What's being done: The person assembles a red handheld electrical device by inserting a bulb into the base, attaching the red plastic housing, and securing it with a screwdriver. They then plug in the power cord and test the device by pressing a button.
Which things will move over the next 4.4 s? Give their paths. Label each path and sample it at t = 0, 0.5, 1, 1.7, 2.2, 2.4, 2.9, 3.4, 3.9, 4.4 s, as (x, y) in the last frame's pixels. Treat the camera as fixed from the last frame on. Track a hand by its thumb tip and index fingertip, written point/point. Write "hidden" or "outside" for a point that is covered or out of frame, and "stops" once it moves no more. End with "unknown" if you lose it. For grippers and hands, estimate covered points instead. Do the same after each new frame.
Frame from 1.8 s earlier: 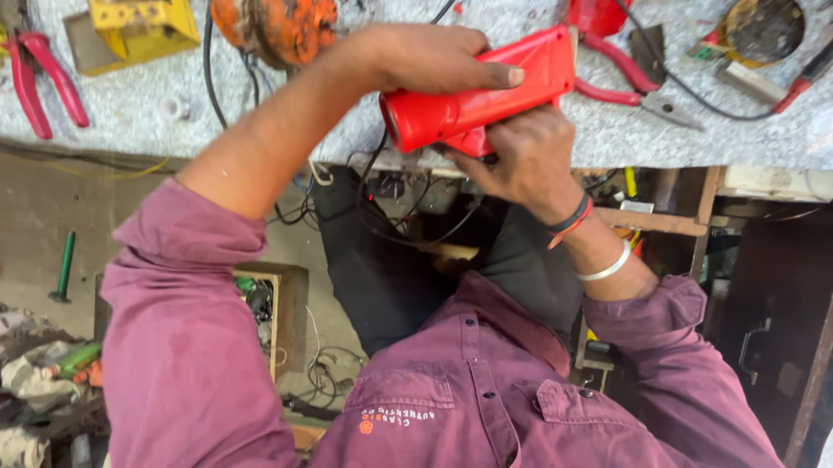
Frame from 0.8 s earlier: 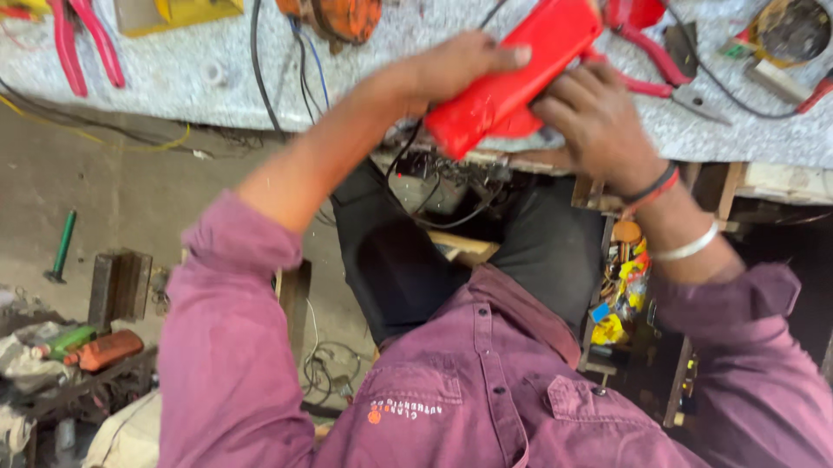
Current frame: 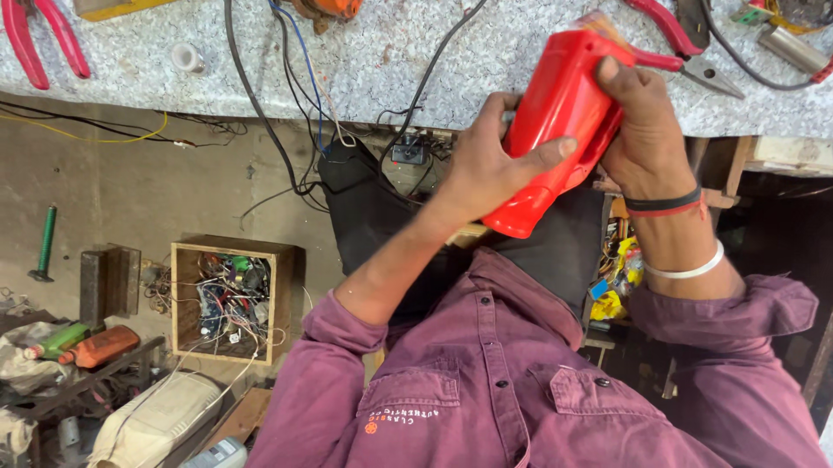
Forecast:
red plastic torch: (560, 124) (514, 109) (537, 101) (554, 95) (563, 108) (558, 110) (551, 111) (542, 162) (518, 57) (517, 71)
left hand: (576, 153)/(539, 108) (493, 103)/(524, 114) (505, 63)/(560, 90) (529, 49)/(591, 74) (539, 66)/(595, 100) (533, 76)/(577, 107) (555, 143)/(537, 87) (544, 202)/(533, 118) (517, 73)/(564, 46) (511, 88)/(556, 60)
right hand: (608, 73)/(582, 56) (576, 132)/(577, 82) (577, 127)/(572, 85) (576, 128)/(602, 70) (597, 140)/(611, 90) (593, 145)/(595, 104) (604, 56)/(579, 59) (626, 146)/(593, 115) (626, 19)/(596, 17) (588, 31)/(573, 39)

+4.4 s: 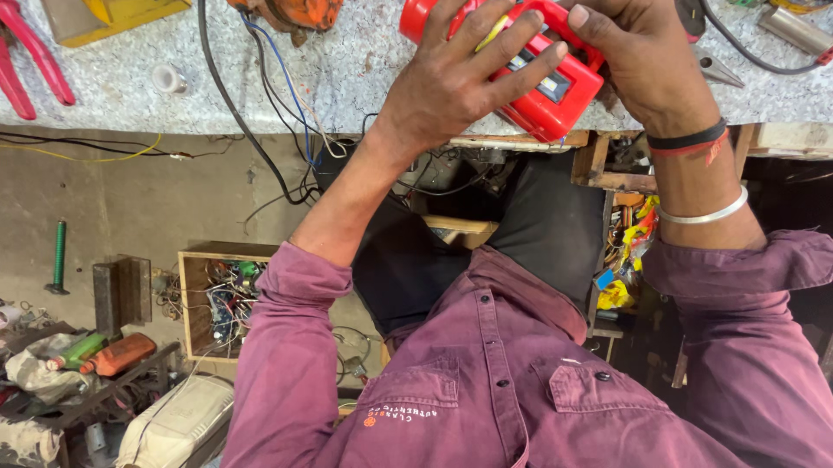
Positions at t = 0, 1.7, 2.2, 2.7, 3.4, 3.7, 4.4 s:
red plastic torch: (508, 62) hidden (486, 80) (488, 87) (502, 30) (472, 44) (487, 48)
right hand: (580, 16)/(565, 24) outside (598, 32)/(604, 17) unknown

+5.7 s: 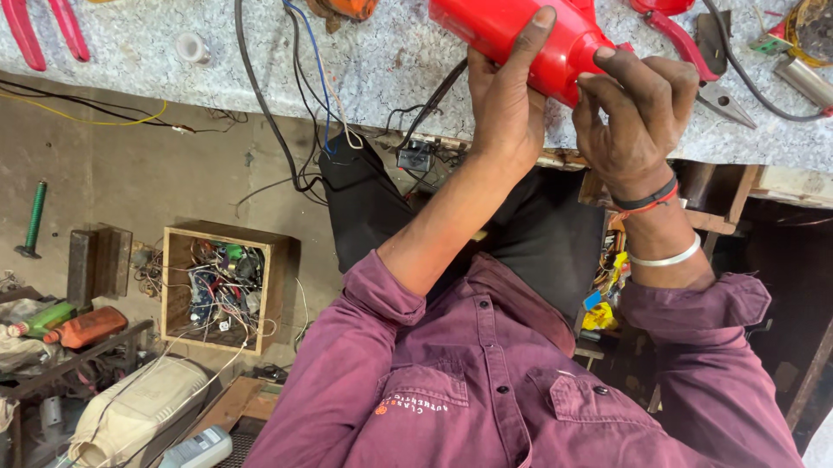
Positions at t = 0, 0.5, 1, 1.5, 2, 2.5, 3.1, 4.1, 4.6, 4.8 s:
red plastic torch: (523, 39) (527, 40) (545, 58) (600, 28) (607, 65) stops
black power cord with plug: (293, 175) (293, 175) (293, 175) (293, 175) (299, 196) (303, 236) (143, 324) (286, 198) (277, 221) (276, 220)
left hand: (536, 30)/(515, 9) (534, 36)/(511, 12) (542, 41)/(543, 35) (391, 154)/(393, 139) (309, 178)/(321, 185) (276, 279)/(319, 239) outside/(21, 343) (456, 215)/(440, 180) (455, 162)/(447, 153) (455, 163)/(447, 160)
right hand: (595, 81)/(586, 77) (593, 99)/(590, 86) (570, 116)/(622, 62) (604, 95)/(677, 18) (394, 259)/(382, 211) (300, 242)/(296, 249) (427, 277)/(423, 267) (495, 186)/(486, 164) (468, 166)/(472, 150) (465, 166)/(465, 153)

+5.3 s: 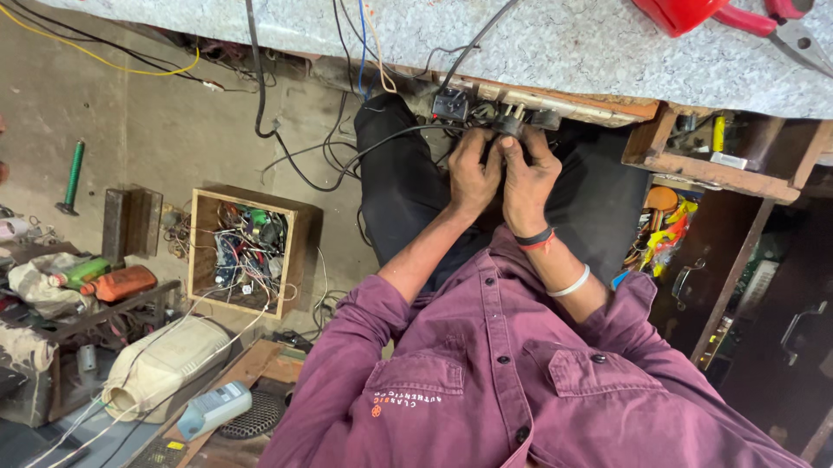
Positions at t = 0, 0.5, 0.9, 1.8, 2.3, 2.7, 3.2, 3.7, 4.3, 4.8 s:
red plastic torch: (677, 14) (677, 14) (677, 14) outside (671, 8) (664, 13) (651, 16) (642, 24) outside outside
black power cord with plug: (310, 185) (315, 182) (336, 179) stops
left hand: (500, 139)/(492, 137) (506, 128)/(501, 121) (520, 140)/(515, 132) (600, 66)/outside (578, 73)/(611, 29) (572, 76)/(608, 30) (561, 68)/(598, 19) (576, 87)/(610, 48) (577, 85)/outside (597, 96)/outside
right hand: (506, 138)/(510, 126) (513, 127)/(510, 136) (622, 133)/(630, 138) (645, 49)/outside (677, 36)/outside (678, 39)/outside (643, 61)/(719, 6) (632, 75)/(700, 31) (768, 85)/(825, 33) outside

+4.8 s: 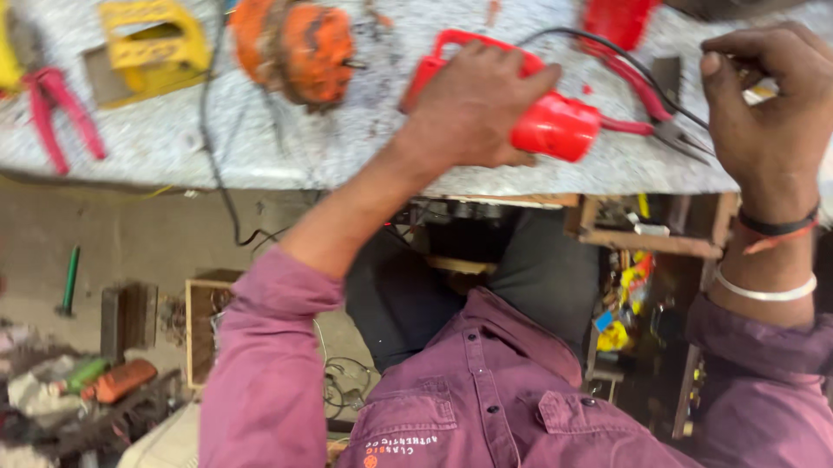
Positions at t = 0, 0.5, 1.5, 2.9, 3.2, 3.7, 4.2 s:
red plastic torch: (501, 104) (538, 74) (541, 74) (501, 113) (502, 110) (511, 105) (512, 105)
left hand: (530, 169)/(555, 67) (570, 141)/(585, 42) (566, 139)/(589, 42) (536, 157)/(558, 71) (536, 152)/(555, 69) (541, 124)/(561, 63) (542, 152)/(562, 64)
right hand: (723, 79)/(723, 67) outside outside (557, 156)/(586, 101) (558, 155)/(589, 100) (568, 149)/(594, 94) (569, 152)/(596, 94)

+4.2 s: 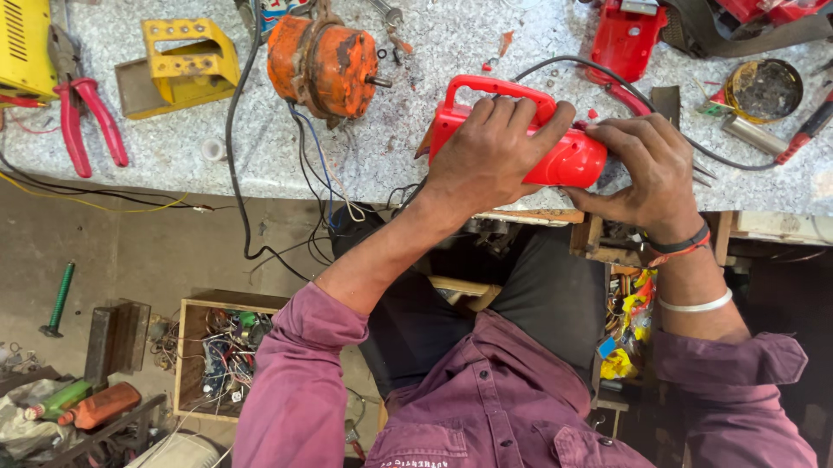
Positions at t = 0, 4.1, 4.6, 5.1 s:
red plastic torch: (515, 138) (522, 120) (514, 132) (512, 132)
red-handled screwdriver: hidden hidden (660, 149) (586, 170)
left hand: (543, 182)/(563, 101) (561, 168)/(564, 75) (550, 174)/(554, 91) (555, 176)/(550, 90)

